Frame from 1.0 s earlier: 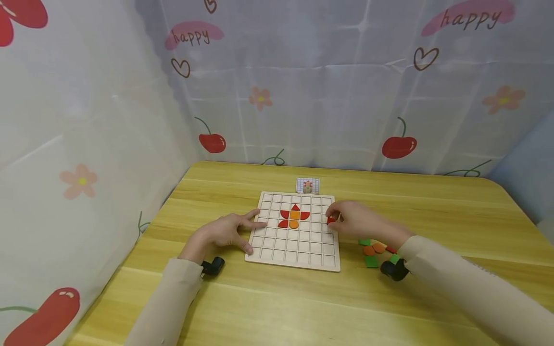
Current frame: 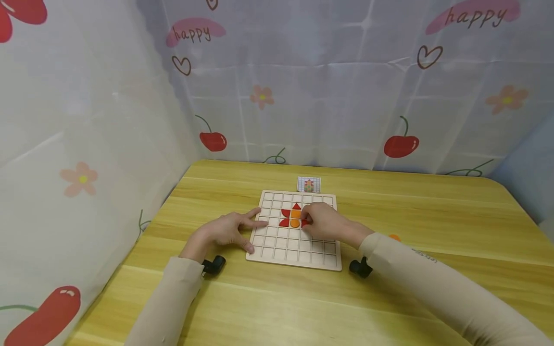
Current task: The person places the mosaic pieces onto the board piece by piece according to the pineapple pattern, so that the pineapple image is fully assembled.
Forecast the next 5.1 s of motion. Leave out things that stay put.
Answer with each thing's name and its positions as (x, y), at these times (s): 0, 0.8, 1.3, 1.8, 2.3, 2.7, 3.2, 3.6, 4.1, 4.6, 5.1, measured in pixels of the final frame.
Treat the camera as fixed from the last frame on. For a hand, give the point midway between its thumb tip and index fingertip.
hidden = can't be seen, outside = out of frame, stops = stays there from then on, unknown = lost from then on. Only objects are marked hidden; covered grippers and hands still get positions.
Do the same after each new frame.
orange round tile: (395, 237) (395, 237) (395, 237) (395, 237) (397, 240) (389, 230) (349, 223) (312, 224) (283, 229) stops
right hand: (306, 225) (337, 226) (376, 233) (396, 242) (396, 240) (388, 231) (350, 226) (314, 227) (285, 231) (291, 228) (340, 227)

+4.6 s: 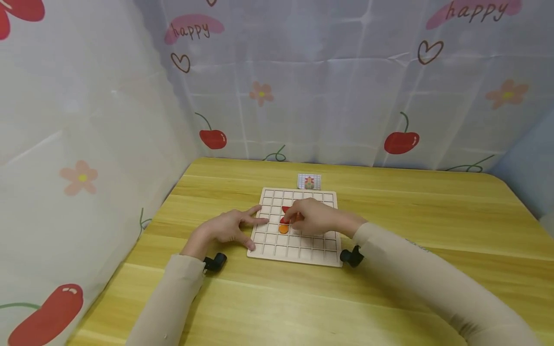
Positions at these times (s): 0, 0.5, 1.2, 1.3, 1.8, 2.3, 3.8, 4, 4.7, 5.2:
green square tile: (418, 254) (418, 254) (418, 254) (418, 254) (414, 252) (383, 230) (295, 230) stops
right hand: (292, 224) (340, 224) (396, 246) (403, 248) (413, 253) (383, 231) (296, 232) (296, 232) (339, 219) (379, 234)

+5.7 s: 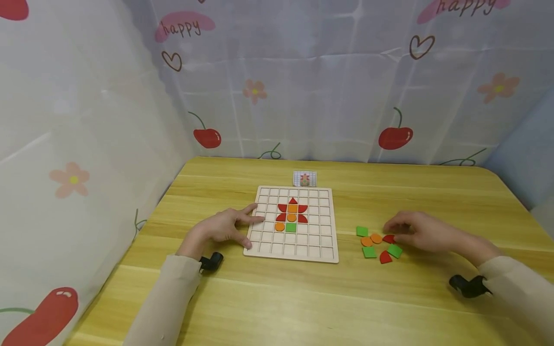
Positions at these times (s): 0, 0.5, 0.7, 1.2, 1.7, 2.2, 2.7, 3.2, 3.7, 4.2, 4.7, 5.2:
red quarter-circle tile: (389, 238) (389, 238) (389, 238) (390, 238) (377, 227) (379, 228) (380, 230) hidden hidden hidden hidden (380, 229)
orange round tile: (377, 238) (377, 238) (377, 238) (377, 238) (377, 238) (377, 238) (377, 238) (376, 239) (368, 241) (362, 234) (314, 225) (302, 227)
right hand: (389, 236) (391, 235) (390, 237) (391, 239) (380, 229) (381, 229) (382, 231) (377, 240) (369, 244) (364, 236) (317, 228) (305, 229)

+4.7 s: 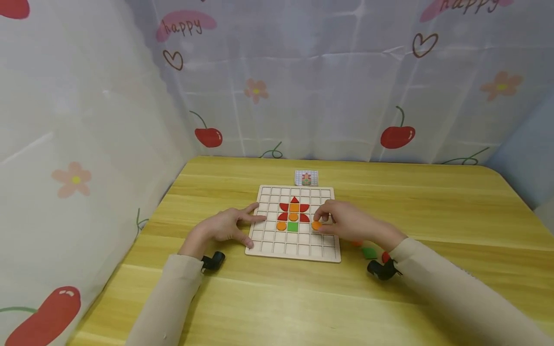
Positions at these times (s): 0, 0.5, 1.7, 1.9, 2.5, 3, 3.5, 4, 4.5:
orange round tile: (316, 225) (304, 227) stops
right hand: (319, 228) (307, 228) (338, 221) (350, 221) (379, 229) stops

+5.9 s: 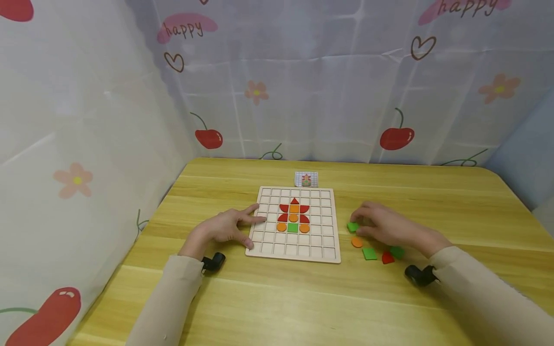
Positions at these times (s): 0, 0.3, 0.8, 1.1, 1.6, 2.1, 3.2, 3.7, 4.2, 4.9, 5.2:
green square tile: (353, 227) (330, 224) (289, 230) (282, 235) stops
orange round tile: (357, 242) (357, 242) (357, 242) (357, 242) (357, 242) hidden (354, 238) (347, 234) (303, 233) (292, 237) (292, 238)
right hand: (355, 228) (332, 225) (292, 233) (285, 238) (284, 238) (323, 235) (353, 242) (344, 237) (302, 237) (299, 239) (325, 236)

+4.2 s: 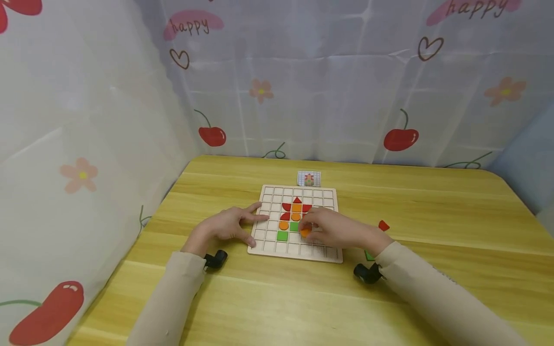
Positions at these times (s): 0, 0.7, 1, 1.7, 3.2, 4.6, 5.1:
orange round tile: (306, 233) (294, 236) stops
green square tile: (370, 255) (370, 255) (370, 255) (371, 254) (307, 237) stops
right hand: (305, 236) (301, 238) (328, 236) (369, 256) (308, 241) (382, 228) (384, 230)

